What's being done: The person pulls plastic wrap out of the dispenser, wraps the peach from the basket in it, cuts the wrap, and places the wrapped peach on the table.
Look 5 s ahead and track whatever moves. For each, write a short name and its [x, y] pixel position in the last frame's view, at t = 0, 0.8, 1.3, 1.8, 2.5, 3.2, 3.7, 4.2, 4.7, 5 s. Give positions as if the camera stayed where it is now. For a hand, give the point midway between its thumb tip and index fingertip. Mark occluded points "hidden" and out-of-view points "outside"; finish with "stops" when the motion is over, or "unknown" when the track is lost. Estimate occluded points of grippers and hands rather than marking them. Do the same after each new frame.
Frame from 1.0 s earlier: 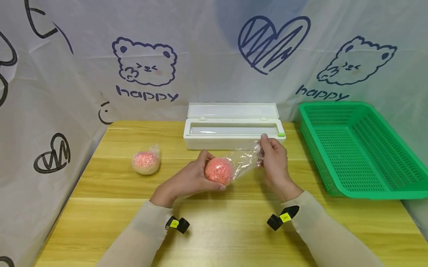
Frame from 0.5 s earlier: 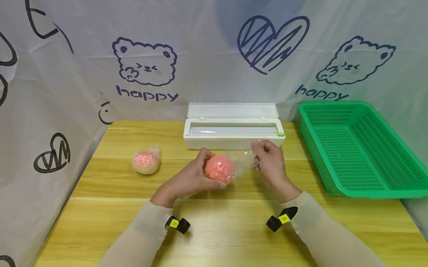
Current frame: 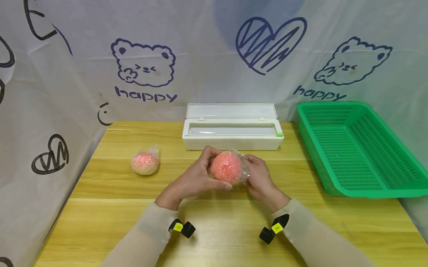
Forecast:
pink peach in plastic wrap: [227, 168] [233, 170] [233, 170] [234, 171] [229, 161] [241, 162] [241, 162] [236, 160] [230, 155] [231, 159]
left hand: [225, 168] [230, 171] [231, 170] [232, 169] [228, 161] [236, 162] [237, 163] [232, 161] [229, 158] [229, 154]

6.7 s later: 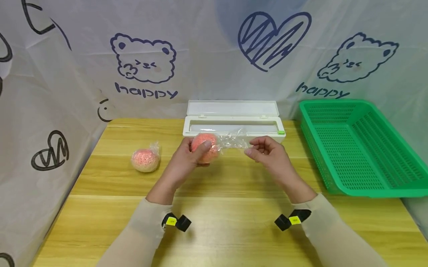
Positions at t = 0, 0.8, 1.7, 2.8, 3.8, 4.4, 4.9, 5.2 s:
pink peach in plastic wrap: [205, 148] [208, 152] [218, 162] [218, 167] [234, 181] [236, 181] [234, 177] [233, 175]
left hand: [206, 142] [210, 148] [221, 161] [223, 163] [231, 178] [234, 179] [234, 160] [231, 153]
right hand: [246, 146] [249, 143] [247, 141] [241, 143] [231, 158] [223, 161] [228, 158] [227, 155]

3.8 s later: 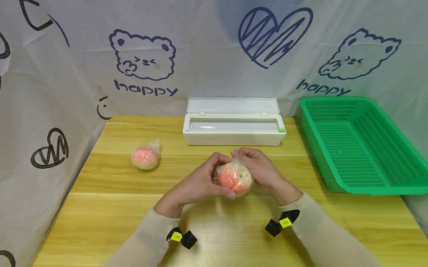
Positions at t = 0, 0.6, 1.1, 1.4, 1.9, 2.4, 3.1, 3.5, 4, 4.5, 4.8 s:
pink peach in plastic wrap: [234, 179] [236, 179] [235, 174] [233, 172] [228, 163] [228, 163] [232, 163] [222, 161] [233, 156] [226, 153] [227, 152]
left hand: [231, 175] [234, 176] [234, 158] [231, 151] [223, 146] [222, 146] [226, 137] [221, 143] [226, 139] [224, 144] [223, 143]
right hand: [231, 156] [224, 159] [228, 155] [227, 152] [225, 141] [225, 142] [228, 142] [224, 141] [234, 138] [230, 138] [230, 139]

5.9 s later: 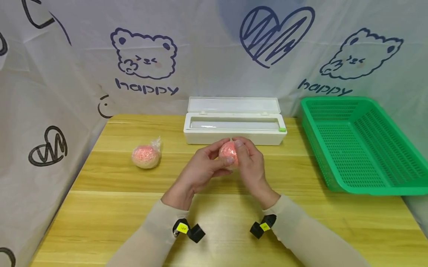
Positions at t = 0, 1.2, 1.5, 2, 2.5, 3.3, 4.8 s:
right hand: [232, 140] [238, 139] [233, 137] [228, 149] [233, 144] [240, 140] unknown

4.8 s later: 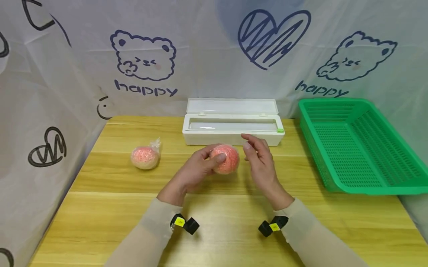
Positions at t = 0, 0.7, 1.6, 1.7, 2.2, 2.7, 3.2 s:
pink peach in plastic wrap: [225, 159] [225, 163] [235, 160] [235, 160] [236, 162] [237, 162] [239, 162]
pale yellow-pink peach in plastic wrap: [144, 157] [144, 157] [156, 158] [163, 161] [197, 165] [212, 164] [214, 164]
left hand: [224, 150] [216, 151] [161, 153] [168, 153] [200, 154] [212, 159] [214, 162]

